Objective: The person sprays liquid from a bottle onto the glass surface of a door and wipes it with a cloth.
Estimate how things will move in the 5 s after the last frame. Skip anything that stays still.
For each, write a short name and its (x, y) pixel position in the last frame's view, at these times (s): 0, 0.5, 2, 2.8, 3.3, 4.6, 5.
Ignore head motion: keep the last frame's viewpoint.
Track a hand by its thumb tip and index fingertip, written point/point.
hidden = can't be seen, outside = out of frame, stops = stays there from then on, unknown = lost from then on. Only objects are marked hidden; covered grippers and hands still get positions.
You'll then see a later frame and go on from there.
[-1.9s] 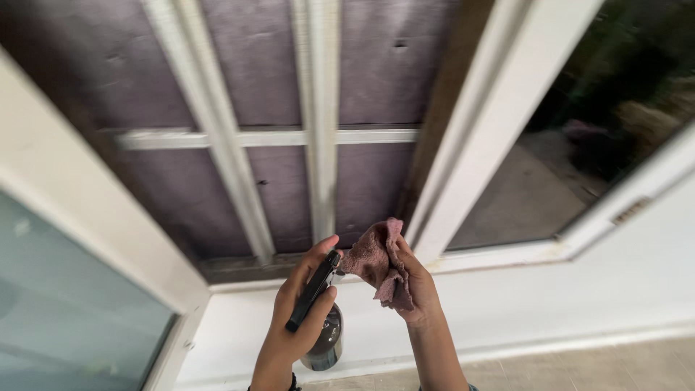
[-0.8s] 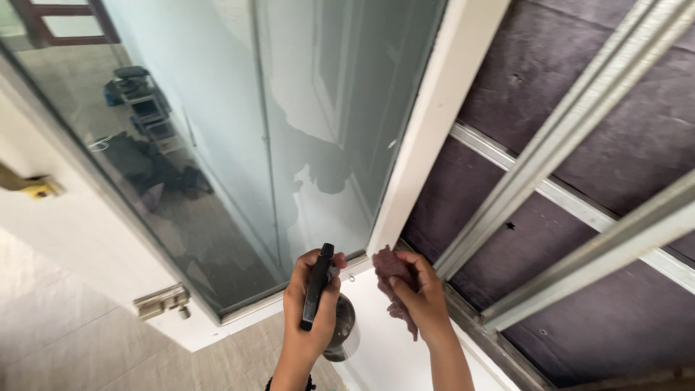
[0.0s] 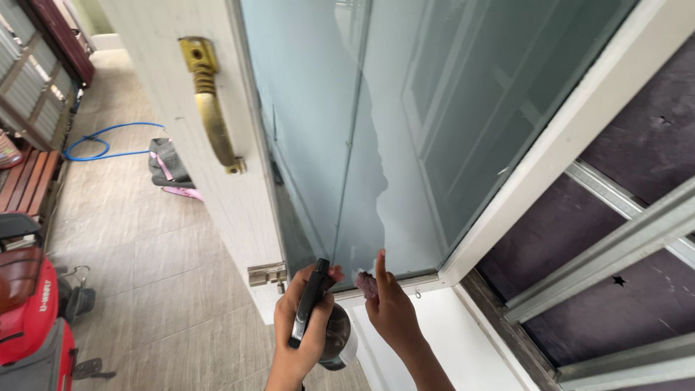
dark spray bottle with black trigger: (328, 323) (312, 331) (322, 328) (417, 233) (358, 291) (291, 332) (290, 316)
mauve cleaning cloth: (367, 286) (361, 284) hidden (363, 291) (363, 294) outside outside
left hand: (324, 298)/(330, 271) (309, 297)/(318, 271) (328, 252)/(346, 211) (463, 102)/(470, 91) (388, 197)/(401, 188) (284, 286)/(290, 261) (285, 286)/(292, 267)
right hand: (371, 296)/(385, 252) (367, 289)/(382, 252) (369, 300)/(370, 281) (370, 299)/(370, 285) (372, 301)/(371, 286) (435, 12)/outside outside

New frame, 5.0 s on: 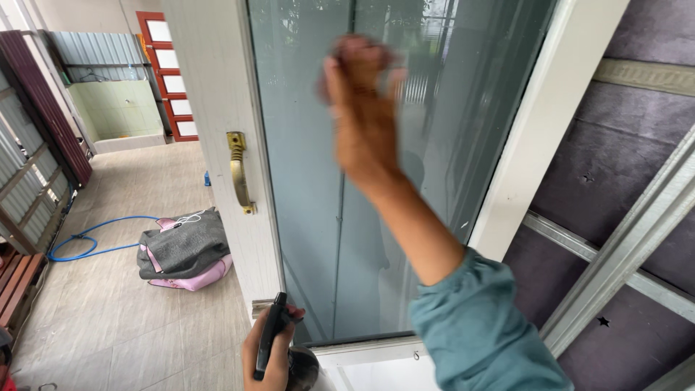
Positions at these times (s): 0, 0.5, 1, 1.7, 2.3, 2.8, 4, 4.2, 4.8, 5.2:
dark spray bottle with black trigger: (291, 355) (290, 360) (283, 379) (305, 374) (305, 367) (280, 377) (291, 374) (299, 374) (295, 381) (281, 388)
mauve cleaning cloth: (354, 65) (513, 39) (340, 53) (270, 69) (462, 79) (269, 71) (325, 275) (394, 160) (314, 281) (355, 108)
left hand: (286, 327)/(292, 311) (287, 335)/(294, 316) (279, 355)/(285, 337) (303, 350)/(311, 330) (305, 342)/(312, 324) (280, 349)/(287, 333) (293, 340)/(301, 323) (297, 338)/(305, 322) (294, 348)/(300, 331) (277, 353)/(285, 339)
right hand: (338, 101)/(336, 71) (494, 64)/(527, 21) (363, 69)/(343, 29) (296, 79)/(255, 47) (442, 109)/(460, 69) (290, 85)/(259, 46) (332, 289)/(308, 272) (401, 177)/(387, 154) (317, 297)/(292, 286) (354, 139)/(340, 105)

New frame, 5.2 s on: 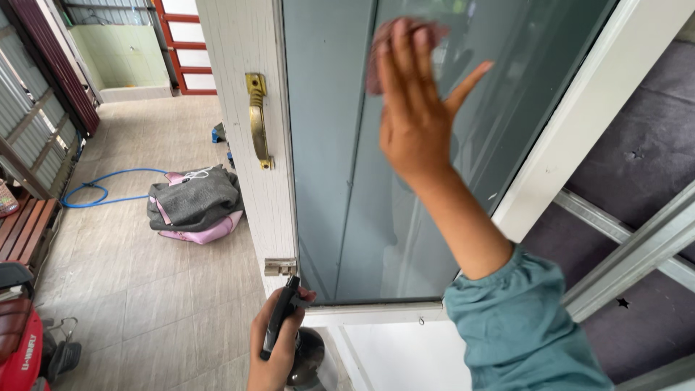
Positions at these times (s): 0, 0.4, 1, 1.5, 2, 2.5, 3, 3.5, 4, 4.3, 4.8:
dark spray bottle with black trigger: (301, 342) (296, 351) (321, 343) (337, 328) (351, 320) (369, 323) (369, 323) (382, 330) (375, 332) (372, 328) (361, 327)
mauve cleaning cloth: (400, 52) (329, 269) (449, 154) (498, 138) (551, 98) (457, 264) (549, 82) (452, 259) (467, 223) (490, 171) (410, 295)
left hand: (298, 309)/(305, 296) (291, 312)/(299, 297) (321, 306)/(329, 291) (339, 295)/(347, 283) (354, 297)/(360, 285) (375, 294)/(381, 284) (375, 288)/(381, 275) (384, 295)/(388, 284) (374, 298)/(380, 285) (371, 293)/(375, 283) (363, 291)/(368, 284)
right hand: (394, 90)/(384, 47) (335, 281)/(316, 263) (441, 179)/(435, 160) (484, 162)/(491, 130) (523, 124)/(562, 88) (444, 275)/(464, 257) (537, 98)/(576, 59) (436, 270)/(456, 253) (450, 240)/(477, 216) (470, 193)/(497, 165) (398, 310)/(412, 292)

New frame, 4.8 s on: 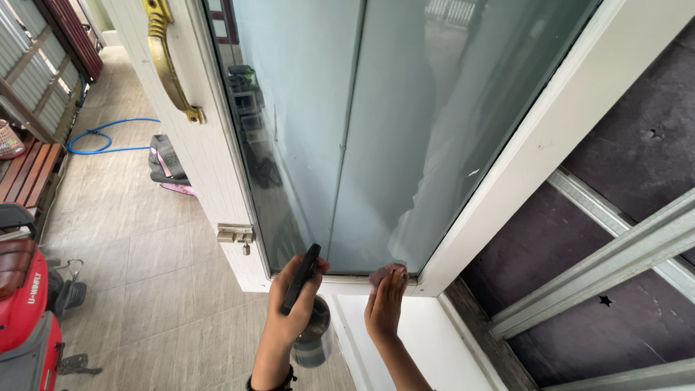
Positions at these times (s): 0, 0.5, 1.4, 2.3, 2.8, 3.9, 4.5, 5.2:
dark spray bottle with black trigger: (308, 315) (288, 311) (248, 319) (224, 372) (226, 372) (225, 364) (260, 341) (206, 383)
mauve cleaning cloth: (388, 276) (332, 209) (434, 195) (406, 261) (283, 260) (285, 282) (400, 293) (277, 280)
left hand: (316, 275)/(323, 267) (293, 273)/(300, 258) (249, 284)/(259, 268) (227, 329)/(238, 313) (229, 331)/(238, 316) (224, 326)/(232, 309) (259, 305)/(269, 291) (206, 346)/(212, 326)
right hand: (373, 290)/(390, 273) (321, 229)/(313, 213) (397, 205)/(414, 182) (380, 258)/(411, 249) (284, 269)/(273, 257) (282, 293)/(280, 279) (399, 298)/(398, 284) (284, 298)/(270, 276)

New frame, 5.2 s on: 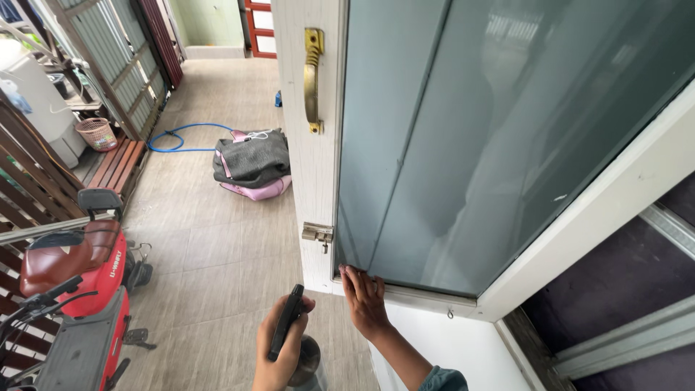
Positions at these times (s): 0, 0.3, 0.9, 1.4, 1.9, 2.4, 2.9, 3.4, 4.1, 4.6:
dark spray bottle with black trigger: (301, 350) (313, 338) (333, 292) (341, 291) (369, 284) (390, 278) (403, 282) (456, 244) outside (575, 220)
mauve cleaning cloth: (350, 273) (357, 216) outside outside outside outside outside outside outside outside
left hand: (302, 317)/(306, 302) (312, 302)/(319, 289) (340, 242)/(351, 227) (348, 241)/(357, 225) (374, 251)/(386, 236) (398, 246)/(407, 231) (406, 251)/(416, 237) (466, 195)/(477, 182) unknown
right hand: (354, 291)/(344, 269) (350, 228)/(348, 207) (386, 14)/outside outside outside outside (436, 17)/outside outside outside unknown

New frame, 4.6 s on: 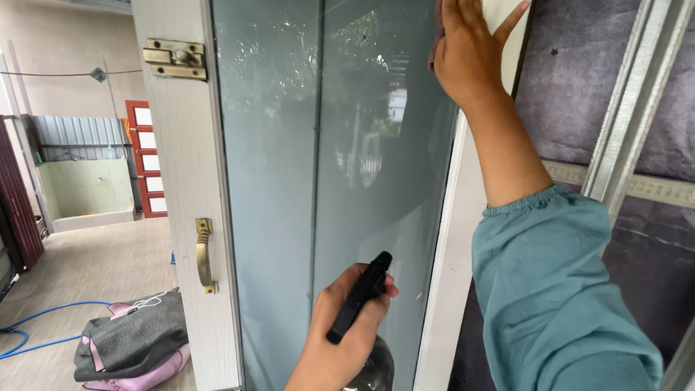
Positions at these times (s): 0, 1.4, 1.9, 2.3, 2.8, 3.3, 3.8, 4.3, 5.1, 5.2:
dark spray bottle with black trigger: (367, 342) (351, 226) (361, 239) (375, 237) (379, 238) (387, 244) (358, 247) (331, 254) (344, 264) (357, 267)
mauve cleaning cloth: (441, 30) outside (447, 42) (432, 32) outside outside outside outside outside hidden
left hand: (378, 294)/(387, 282) (364, 142)/(371, 143) (375, 155)/(382, 155) (390, 156)/(398, 155) (395, 160)/(403, 160) (404, 168)/(412, 167) (372, 166)/(381, 164) (344, 179)/(355, 176) (360, 191)/(369, 185) (372, 195)/(381, 190)
right hand: (453, 37)/outside (434, 26)/outside (426, 66)/(439, 26) (423, 68)/(420, 36) (432, 32)/outside (433, 36)/outside (432, 20)/outside outside (445, 34)/outside (445, 23)/outside

